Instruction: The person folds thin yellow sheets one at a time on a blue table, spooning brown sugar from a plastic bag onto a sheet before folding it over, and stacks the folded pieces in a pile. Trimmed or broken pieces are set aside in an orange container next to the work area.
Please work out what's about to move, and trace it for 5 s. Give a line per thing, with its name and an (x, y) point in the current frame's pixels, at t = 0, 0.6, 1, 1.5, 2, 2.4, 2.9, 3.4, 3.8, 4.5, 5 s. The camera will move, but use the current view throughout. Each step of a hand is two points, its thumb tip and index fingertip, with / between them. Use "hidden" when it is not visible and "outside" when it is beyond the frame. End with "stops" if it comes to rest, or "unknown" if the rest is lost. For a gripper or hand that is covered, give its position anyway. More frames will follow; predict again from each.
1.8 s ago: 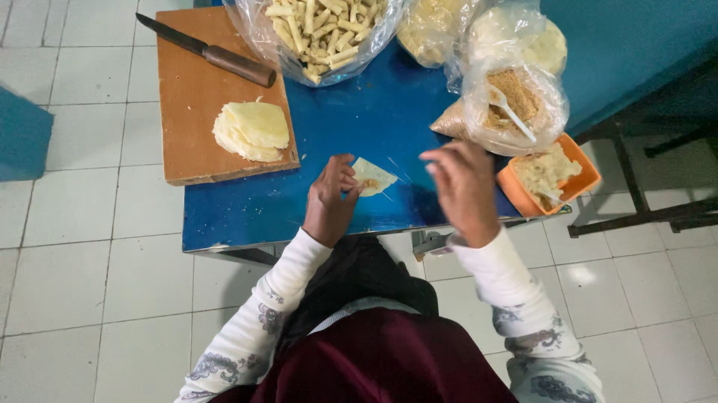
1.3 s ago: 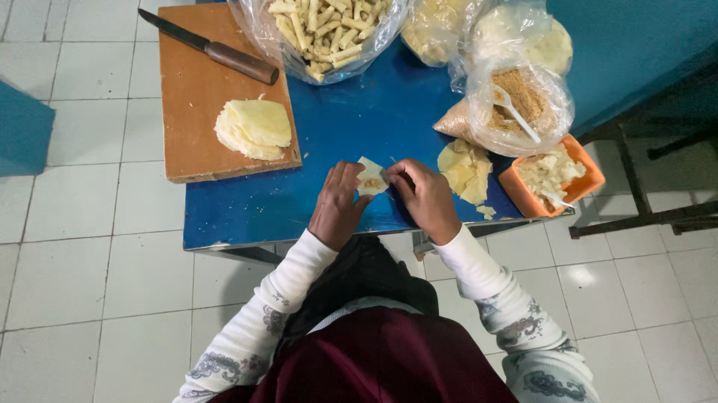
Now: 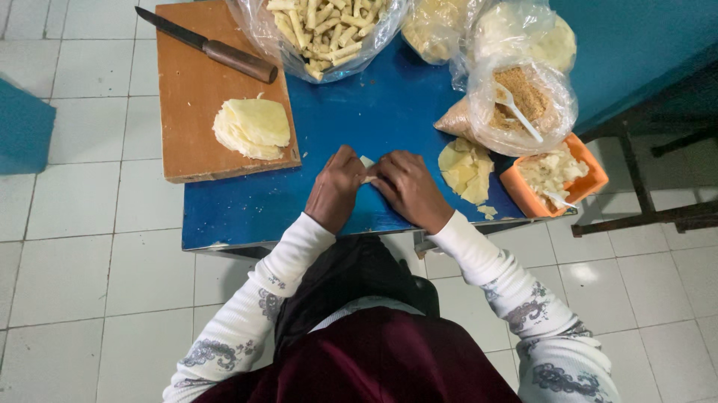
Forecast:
small yellow wrapper with brown sugar filling: (368, 169) (366, 167) (365, 170) (361, 160) (360, 147) hidden hidden hidden hidden hidden hidden
small bunch of thin yellow sheets: hidden hidden hidden hidden hidden (250, 123) (311, 106) (341, 157) (346, 166) (351, 171) (353, 172)
left hand: (361, 176)/(359, 174) (365, 174)/(359, 171) (359, 177)/(359, 170) (324, 162)/(323, 154) (241, 151)/(238, 139) (252, 159)/(250, 139) (294, 155)/(283, 139) (342, 169)/(341, 160) (352, 174)/(346, 160) (355, 177)/(348, 172) (356, 179)/(350, 176)
right hand: (374, 181)/(374, 172) (372, 174)/(373, 166) (377, 177)/(370, 165) (382, 169)/(360, 145) (360, 142)/(347, 108) (247, 127)/(258, 95) (317, 107)/(322, 104) (354, 169)/(361, 161) (360, 169)/(362, 166) (366, 172)/(364, 173) (365, 175)/(365, 174)

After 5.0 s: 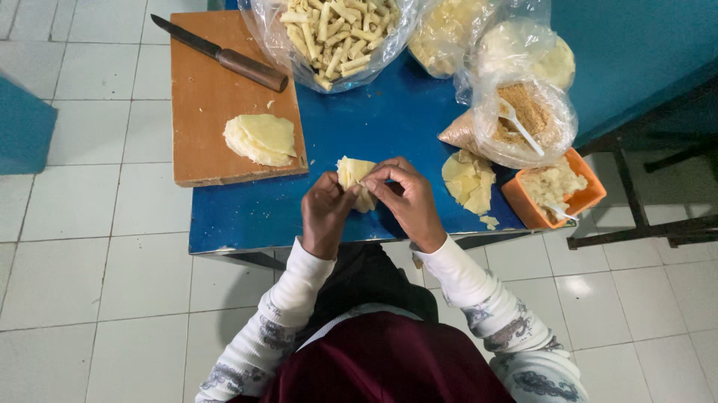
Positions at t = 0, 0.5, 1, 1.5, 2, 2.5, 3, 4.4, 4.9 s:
small bunch of thin yellow sheets: (357, 180) (344, 187) (333, 188) (347, 185) (349, 194) (339, 192) (348, 188) stops
thin yellow sheet: hidden (377, 174) (373, 145) stops
thin yellow sheet: hidden hidden hidden hidden (381, 176) (373, 149) (380, 148) stops
left hand: (359, 187)/(353, 184) (337, 186)/(342, 172) (324, 189)/(322, 168) (341, 188)/(344, 184) (344, 189)/(344, 178) (329, 188)/(333, 172) (336, 187)/(342, 179) (339, 191)/(338, 188) (349, 194)/(346, 195)
right hand: (369, 183)/(369, 183) (400, 167)/(394, 168) (386, 154)/(382, 149) (356, 185)/(360, 176) (389, 165)/(384, 163) (383, 155)/(383, 150) (372, 175)/(372, 161) (369, 185)/(370, 170) (361, 194)/(366, 184)

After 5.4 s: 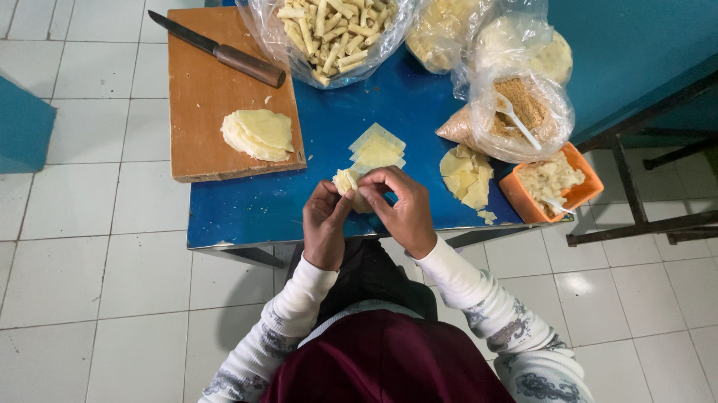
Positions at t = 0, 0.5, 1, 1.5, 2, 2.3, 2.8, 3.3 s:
small bunch of thin yellow sheets: (350, 188) (350, 184) (349, 175) (355, 174) (356, 177) (354, 180) (356, 179) (361, 185)
left hand: (350, 192)/(343, 193) (342, 181)/(342, 181) (344, 172)/(344, 170) (363, 183)/(354, 167) (355, 181)/(352, 166) (367, 180)/(356, 168) (370, 188)/(356, 173) (360, 186)/(354, 169)
right hand: (361, 188)/(365, 181) (361, 184)/(363, 176) (362, 185)/(365, 172) (371, 171)/(369, 173) (380, 172)/(376, 174) (385, 174)/(380, 175) (378, 179)/(377, 176) (393, 179)/(390, 179)

